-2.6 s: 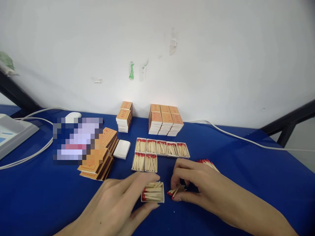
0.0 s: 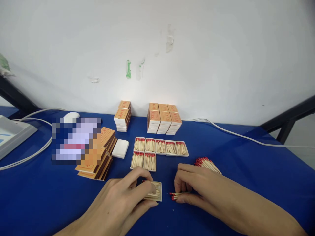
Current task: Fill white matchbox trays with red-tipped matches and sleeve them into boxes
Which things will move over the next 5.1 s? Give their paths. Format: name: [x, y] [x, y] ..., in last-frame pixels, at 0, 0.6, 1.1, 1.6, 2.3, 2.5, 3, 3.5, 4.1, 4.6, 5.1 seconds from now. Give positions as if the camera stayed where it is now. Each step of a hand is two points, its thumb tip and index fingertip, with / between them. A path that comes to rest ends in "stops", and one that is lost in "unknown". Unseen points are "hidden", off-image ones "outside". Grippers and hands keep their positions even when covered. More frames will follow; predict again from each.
white tray with matches: [152, 191] [153, 192] [153, 199] [153, 198] [153, 199] [153, 199] [153, 199] [153, 198] [151, 187] [159, 188] [158, 182]
small bunch of red-tipped matches: [177, 195] [179, 196] [161, 199] [156, 195] hidden hidden hidden hidden hidden hidden hidden
left hand: [152, 196]/[152, 198] [155, 195]/[155, 193] [148, 211]/[158, 183] [148, 205]/[160, 178] [148, 205]/[159, 178] [149, 205]/[158, 177] [149, 204]/[158, 173] [148, 205]/[158, 176] [143, 194]/[158, 167] [143, 193]/[163, 171] [144, 192]/[163, 172]
right hand: [175, 195]/[184, 201] [176, 194]/[186, 204] [161, 202]/[165, 206] [153, 197]/[156, 202] [153, 195]/[156, 201] [154, 191]/[155, 197] [152, 190]/[148, 194] [151, 196]/[149, 203] [159, 184]/[157, 192] [159, 208]/[169, 196] [159, 187]/[164, 185]

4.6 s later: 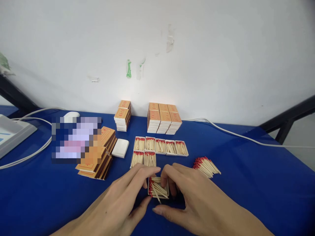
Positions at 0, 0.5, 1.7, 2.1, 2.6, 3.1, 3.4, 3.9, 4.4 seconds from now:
left hand: [142, 192]/[163, 171] [144, 191]/[163, 171] [144, 190]/[157, 183] [141, 190]/[155, 179] [145, 189]/[155, 179] [151, 187]/[161, 186] [149, 185]/[162, 179] [145, 187]/[157, 172] [148, 196]/[156, 175]
right hand: [158, 207]/[168, 195] [159, 186]/[164, 184] [166, 199]/[170, 204] [164, 191]/[166, 200] [166, 182]/[166, 186] [165, 185]/[166, 194] [163, 185]/[164, 186] [168, 206]/[152, 173] [169, 184]/[162, 175]

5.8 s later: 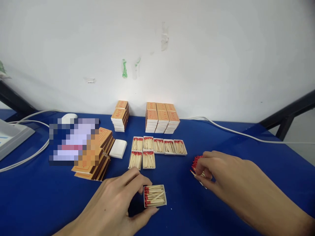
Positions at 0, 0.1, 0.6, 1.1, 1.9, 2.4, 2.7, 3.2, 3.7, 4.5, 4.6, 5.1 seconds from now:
white tray with matches: [155, 195] [155, 195] [155, 196] [158, 203] [157, 203] [158, 200] [160, 198] [164, 194] [163, 170] [161, 163] stops
single red-tipped match: [198, 178] [197, 178] [184, 175] [159, 193] hidden hidden hidden hidden hidden hidden hidden hidden
left hand: [148, 199]/[152, 190] [148, 199]/[152, 190] [147, 201]/[152, 190] [153, 212]/[155, 201] [155, 209]/[155, 199] [148, 203]/[158, 191] [142, 197]/[160, 188] [142, 184]/[153, 187] [132, 172]/[141, 172] [116, 164]/[120, 150] [113, 167]/[120, 152] [106, 174]/[125, 161]
right hand: [199, 169]/[205, 179] [198, 169]/[202, 179] [187, 168]/[189, 178] [163, 186]/[162, 196] [160, 191]/[165, 203] [165, 186]/[165, 196] [169, 185]/[177, 202] [169, 206]/[166, 191] [169, 178]/[160, 152] [167, 173]/[160, 150] [167, 172]/[161, 150] [180, 158]/[175, 144]

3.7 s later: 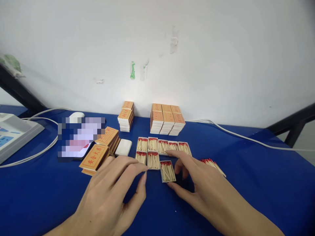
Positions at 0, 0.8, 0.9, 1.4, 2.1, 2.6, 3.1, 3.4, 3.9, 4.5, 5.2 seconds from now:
white tray with matches: [168, 172] [166, 165] stops
empty white matchbox tray: [124, 147] [124, 147] [124, 147] [126, 152] [156, 211] [162, 210] stops
few red-tipped matches: hidden hidden hidden hidden hidden hidden [203, 182] [193, 178] [189, 176] stops
left hand: [138, 172]/[148, 173] [123, 164]/[126, 150] [120, 167]/[126, 152] [113, 173]/[131, 161] [172, 224]/[156, 206] [156, 213]/[166, 208] [154, 210]/[164, 210] [157, 209]/[163, 211] [157, 212]/[163, 213] [160, 212]/[163, 210] [161, 211]/[165, 209]
right hand: [173, 180]/[165, 154] [172, 175]/[165, 151] [171, 174]/[166, 151] [185, 160]/[181, 146] [205, 168]/[218, 179] [202, 170]/[211, 182] [201, 173]/[208, 184] [193, 172]/[200, 185] [190, 167]/[196, 177] [199, 171]/[207, 183] [190, 169]/[191, 177]

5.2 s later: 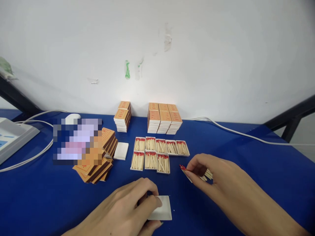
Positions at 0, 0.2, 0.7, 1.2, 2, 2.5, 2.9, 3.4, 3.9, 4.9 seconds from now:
few red-tipped matches: [186, 174] [184, 176] [181, 178] [181, 178] [182, 176] [185, 175] stops
left hand: [158, 211]/[162, 208] [155, 210]/[160, 209] [153, 213]/[161, 209] [154, 211]/[161, 209] [155, 208]/[161, 209] [155, 209]/[160, 211] [158, 211]/[160, 210] [158, 211]/[160, 211] [155, 210]/[159, 212] [155, 211]/[157, 213]
right hand: [187, 167]/[188, 175] [184, 171]/[184, 178] [181, 170]/[183, 179] [183, 167]/[184, 179] [182, 172]/[182, 176] [186, 165]/[190, 169] [197, 180]/[200, 183] [192, 165]/[195, 172] [190, 162]/[191, 168] [191, 164]/[194, 172]

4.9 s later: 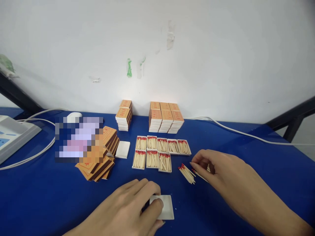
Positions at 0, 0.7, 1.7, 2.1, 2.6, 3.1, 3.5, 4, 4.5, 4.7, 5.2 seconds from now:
pinch of red-tipped matches: [199, 174] [199, 178] [199, 178] [199, 178] [200, 179] [198, 172] [197, 168] [189, 170] stops
right hand: [192, 163]/[196, 171] [196, 167]/[201, 176] [195, 166]/[199, 175] [193, 168]/[201, 176] [195, 171]/[204, 179] [198, 167]/[204, 178] [194, 166]/[202, 175] [184, 168]/[193, 180] [182, 166]/[192, 178] stops

